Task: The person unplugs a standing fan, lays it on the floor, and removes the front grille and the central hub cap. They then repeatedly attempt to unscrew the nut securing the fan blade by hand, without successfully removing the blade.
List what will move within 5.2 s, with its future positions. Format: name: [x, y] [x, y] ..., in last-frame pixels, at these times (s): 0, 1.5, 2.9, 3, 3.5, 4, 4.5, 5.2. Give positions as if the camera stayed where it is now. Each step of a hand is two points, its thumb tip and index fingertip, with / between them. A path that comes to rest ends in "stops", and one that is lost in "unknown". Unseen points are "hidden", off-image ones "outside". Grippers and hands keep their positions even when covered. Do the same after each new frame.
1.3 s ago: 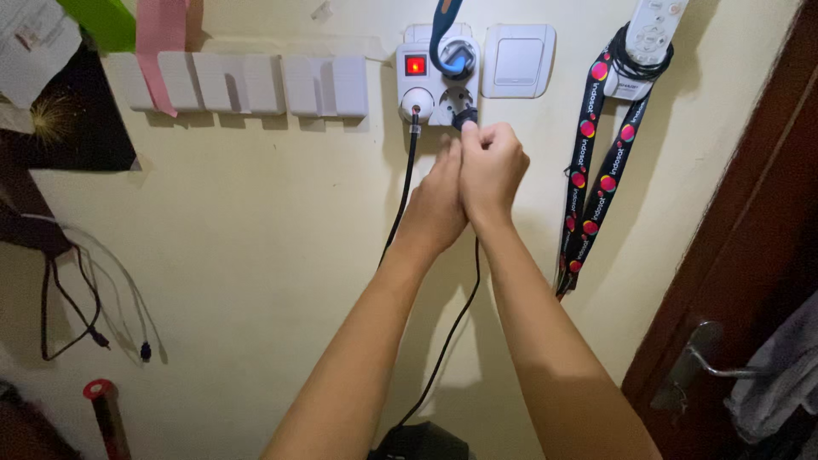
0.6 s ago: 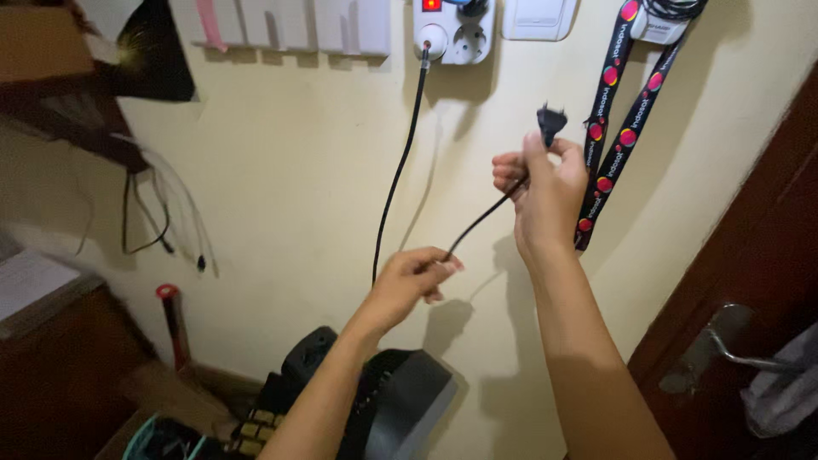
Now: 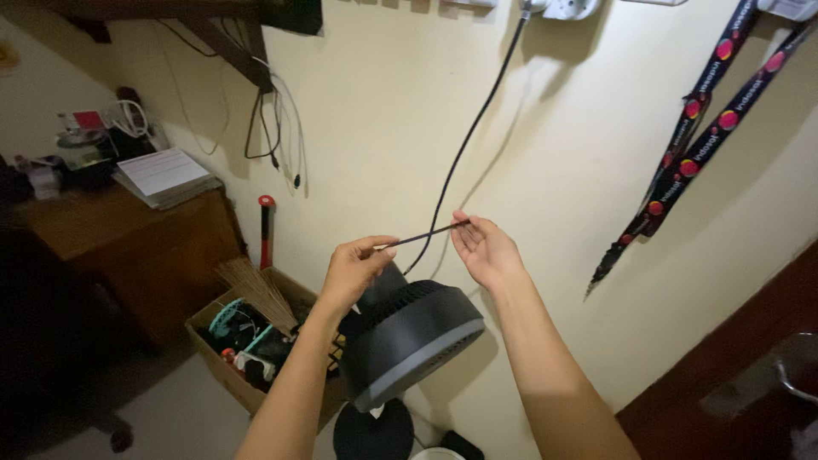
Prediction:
black standing fan: [403, 339] [422, 397] outside outside outside outside outside outside
left hand: [390, 253]/[395, 245] [394, 367]/[384, 385] outside/[462, 431] outside/[472, 440] outside outside outside outside
right hand: [475, 220]/[471, 219] [398, 344]/[406, 318] outside outside outside outside outside outside

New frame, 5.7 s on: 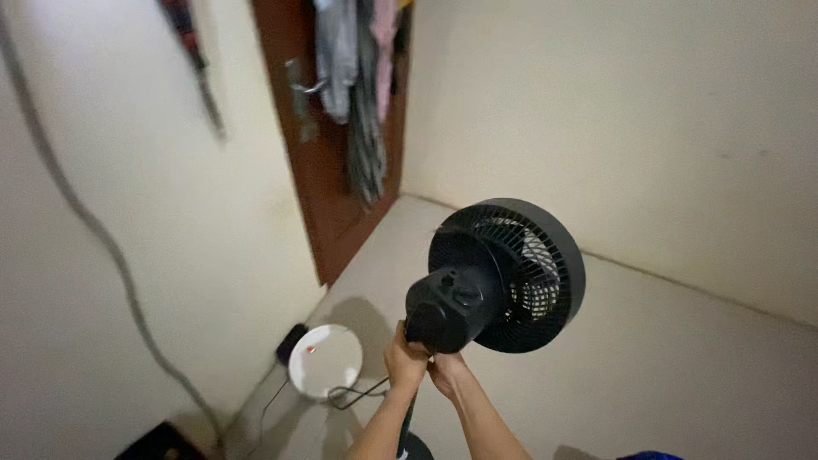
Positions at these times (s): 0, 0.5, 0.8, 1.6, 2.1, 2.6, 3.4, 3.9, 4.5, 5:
black standing fan: [492, 281] [517, 275] [547, 279] [705, 342] [749, 348] [767, 359] [809, 387] [773, 365] [744, 302] [782, 339]
left hand: [424, 340]/[415, 331] [443, 326]/[435, 311] [470, 336]/[462, 326] [577, 350]/[581, 343] [612, 356]/[619, 336] [609, 358]/[638, 341] [627, 370]/[664, 355] [667, 311]/[672, 346] [591, 318]/[586, 319] [643, 301]/[650, 307]
right hand: [413, 339]/[421, 324] [430, 328]/[447, 320] [455, 335]/[461, 327] [559, 342]/[570, 340] [594, 331]/[605, 336] [609, 340]/[621, 341] [635, 354]/[644, 358] [623, 340]/[630, 343] [671, 398]/[687, 413] [728, 345]/[776, 401]

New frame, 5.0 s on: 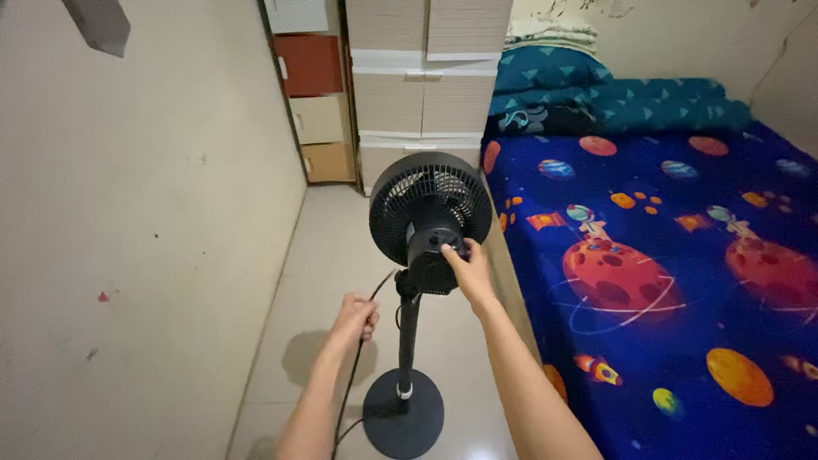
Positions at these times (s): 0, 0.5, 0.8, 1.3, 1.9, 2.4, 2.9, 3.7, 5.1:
black standing fan: [431, 222] [436, 220] [431, 218] [434, 216] [486, 233] [579, 317] [632, 428] outside outside
black fan plug with cord: hidden [367, 287] [384, 286] [412, 286] [448, 286] hidden hidden hidden outside
left hand: [376, 300]/[368, 298] [390, 273]/[392, 276] [406, 249]/[422, 272] [429, 295]/[430, 276] [477, 320]/[481, 302] [522, 391]/[535, 369] outside/[575, 456] outside outside
right hand: [445, 247]/[463, 238] [427, 235]/[475, 216] [424, 245]/[473, 224] [436, 250]/[483, 232] [490, 279]/[540, 263] [549, 385]/[624, 374] outside outside outside

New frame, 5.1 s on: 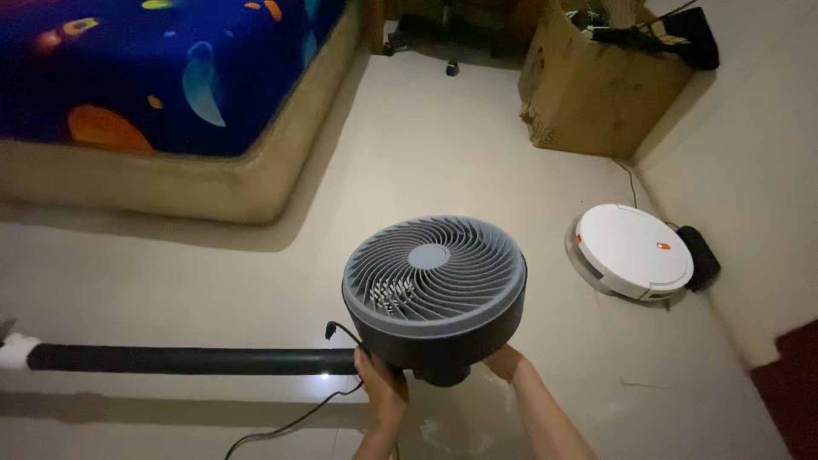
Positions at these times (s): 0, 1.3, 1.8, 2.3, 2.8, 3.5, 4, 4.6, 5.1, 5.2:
black standing fan: [435, 300] [461, 314] [459, 320] [457, 322] [454, 318] [463, 317] [464, 308] [461, 317] stops
black fan plug with cord: [331, 330] [382, 325] [382, 331] [339, 353] [358, 345] stops
left hand: [379, 348]/[379, 338] [445, 360]/[409, 340] [432, 371]/[406, 354] [409, 387]/[388, 350] [419, 375]/[391, 341] [430, 320]/[386, 311] [437, 345]/[387, 318] [392, 301]/[368, 294] [417, 317]/[380, 293] [415, 317]/[379, 291]
right hand: [467, 347]/[461, 335] [457, 363]/[473, 353] [456, 383]/[487, 350] [499, 353]/[504, 356] [441, 323]/[445, 305] [492, 311]/[512, 280] [503, 313]/[529, 282] [498, 320]/[538, 289] [501, 324]/[531, 280] [497, 325]/[532, 278]

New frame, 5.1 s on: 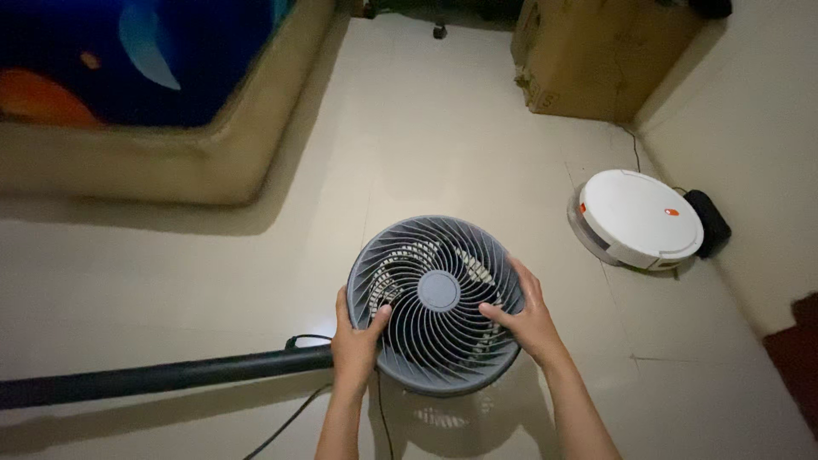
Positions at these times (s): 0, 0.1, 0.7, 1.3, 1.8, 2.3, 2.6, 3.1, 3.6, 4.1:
black standing fan: [437, 304] [436, 302] [429, 290] [427, 273] [419, 270] [420, 278] [418, 272] [416, 266] stops
left hand: [388, 308]/[347, 285] [386, 308]/[345, 283] [375, 299]/[339, 273] [383, 278]/[348, 257] [373, 285]/[330, 260] [370, 277]/[338, 244] [370, 276]/[338, 242] [377, 275]/[339, 243] [385, 281]/[346, 235] [365, 261]/[344, 234]
right hand: [481, 309]/[512, 258] [478, 310]/[514, 256] [478, 272]/[503, 239] [473, 268]/[506, 246] [465, 263]/[491, 233] [472, 264]/[491, 237] [470, 261]/[491, 232] [468, 258]/[490, 229] [465, 265]/[495, 229] [464, 258]/[495, 234]

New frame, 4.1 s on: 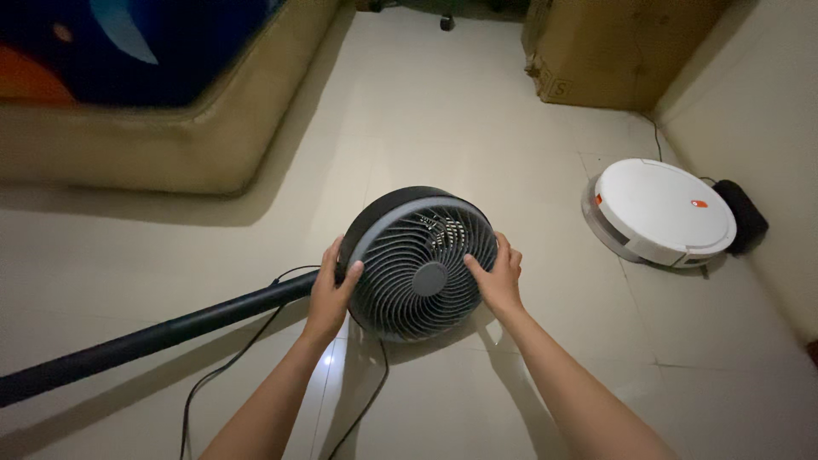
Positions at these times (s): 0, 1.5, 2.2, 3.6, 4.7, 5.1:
left hand: [361, 263]/[340, 235] [364, 257]/[355, 225] [361, 269]/[327, 242] [356, 250]/[351, 225] [356, 251]/[349, 234] [356, 251]/[350, 234]
right hand: [467, 258]/[499, 233] [486, 230]/[496, 231] [492, 237]/[504, 231] [423, 252]/[472, 207] [437, 257]/[475, 208] [436, 259]/[471, 207]

